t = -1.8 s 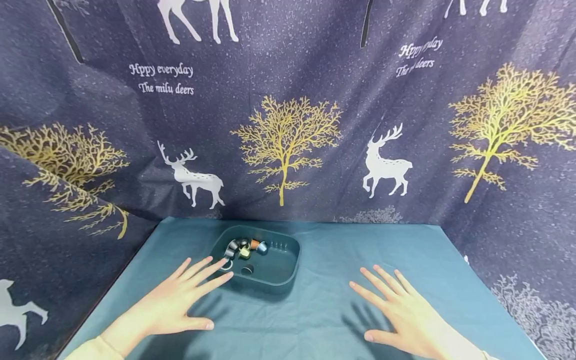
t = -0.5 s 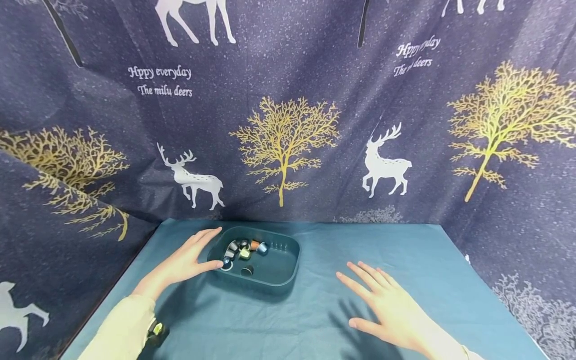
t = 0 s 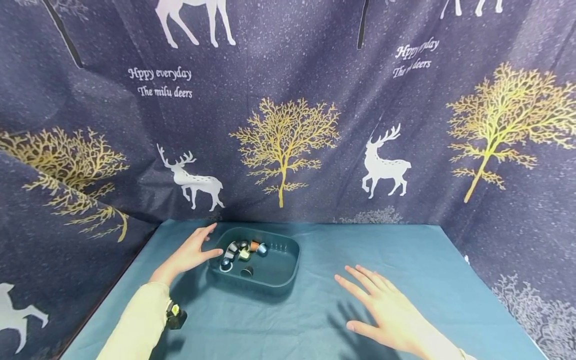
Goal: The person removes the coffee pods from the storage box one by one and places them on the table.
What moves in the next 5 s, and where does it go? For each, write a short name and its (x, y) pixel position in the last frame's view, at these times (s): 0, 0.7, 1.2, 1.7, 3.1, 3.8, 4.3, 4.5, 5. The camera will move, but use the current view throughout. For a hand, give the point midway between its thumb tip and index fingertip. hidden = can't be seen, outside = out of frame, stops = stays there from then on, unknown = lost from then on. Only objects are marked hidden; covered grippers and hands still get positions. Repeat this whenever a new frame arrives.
dark teal plastic storage box: (254, 261) (254, 261) (253, 262) (254, 265) (257, 280) (256, 291) (256, 297) stops
light blue coffee pod: (263, 249) (263, 249) (263, 249) (262, 252) (258, 266) (259, 274) (260, 281) stops
dark green coffee pod: (247, 271) (247, 271) (247, 271) (249, 276) (251, 294) (249, 306) (247, 315) stops
orange coffee pod: (254, 246) (254, 246) (254, 246) (253, 250) (248, 264) (249, 273) (248, 281) stops
left hand: (216, 238) (215, 243) (212, 246) (211, 257) (207, 283) (206, 292) (204, 300) (203, 302) (202, 305)
right hand: (340, 302) (341, 304) (340, 302) (339, 301) (330, 301) (322, 288) (309, 278) (305, 277) (297, 274)

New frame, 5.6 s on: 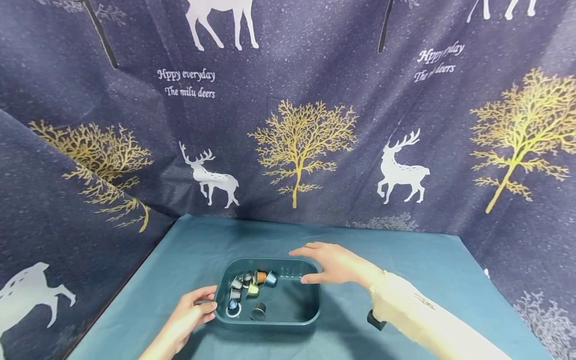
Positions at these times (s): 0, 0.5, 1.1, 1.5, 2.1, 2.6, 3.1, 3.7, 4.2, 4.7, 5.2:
light blue coffee pod: (272, 278) (272, 278) (272, 278) (271, 279) (269, 282) (265, 278) (263, 270) (277, 263) (288, 255) (311, 255) (333, 260)
right hand: (294, 269) (280, 274) (269, 278) (263, 281) (263, 283) (262, 281) (261, 273) (274, 268) (285, 260) (309, 259) (331, 264)

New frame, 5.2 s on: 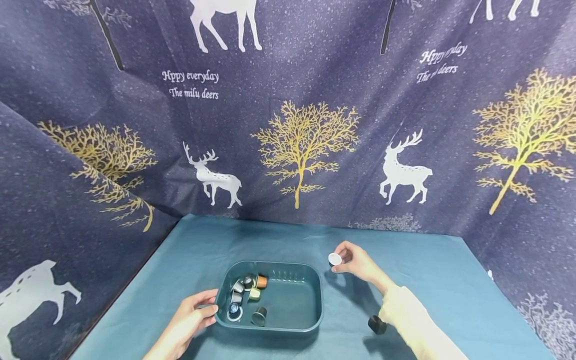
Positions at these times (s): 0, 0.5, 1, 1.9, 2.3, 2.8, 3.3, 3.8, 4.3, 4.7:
right hand: (333, 264) (336, 272) (335, 275) (334, 269) (334, 263) (322, 252) (292, 257) (269, 274) (252, 294) (253, 311)

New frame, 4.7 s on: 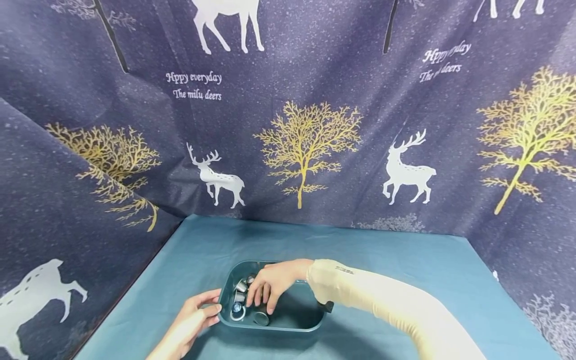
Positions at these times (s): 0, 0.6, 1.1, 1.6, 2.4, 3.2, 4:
dark green coffee pod: (261, 317) (260, 319) (257, 316) (256, 299) (275, 259) (312, 250) (347, 255)
right hand: (256, 311) (259, 323) (255, 320) (253, 301) (274, 261) (312, 252) (345, 258)

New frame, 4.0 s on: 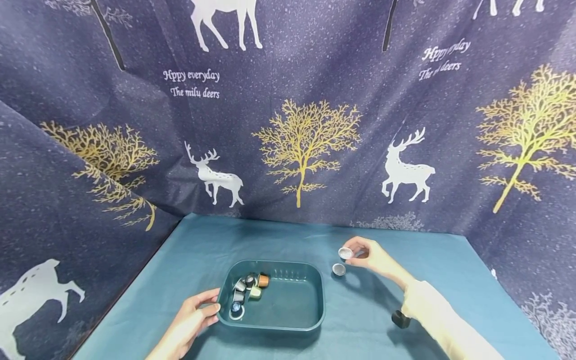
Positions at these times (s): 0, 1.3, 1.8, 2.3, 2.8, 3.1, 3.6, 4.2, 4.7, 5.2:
dark green coffee pod: (346, 254) (360, 270) stops
right hand: (344, 257) (359, 274) (360, 276) (360, 275) (359, 266) (353, 259) (337, 250) (308, 244) (283, 248) (265, 259)

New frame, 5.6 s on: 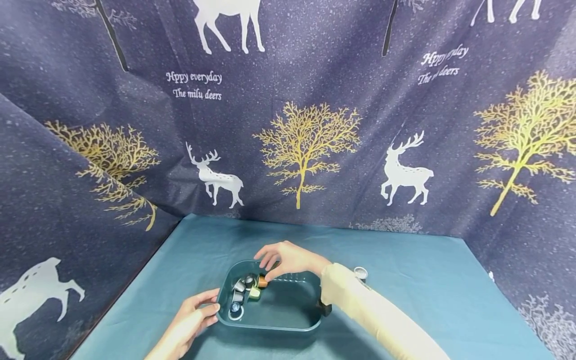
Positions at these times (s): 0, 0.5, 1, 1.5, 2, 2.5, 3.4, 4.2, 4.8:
orange coffee pod: (263, 281) (263, 281) (261, 282) (260, 283) (259, 285) (258, 285) (257, 277) (277, 258) (304, 254)
right hand: (258, 271) (254, 280) (254, 285) (253, 287) (254, 288) (255, 289) (256, 282) (273, 263) (301, 257)

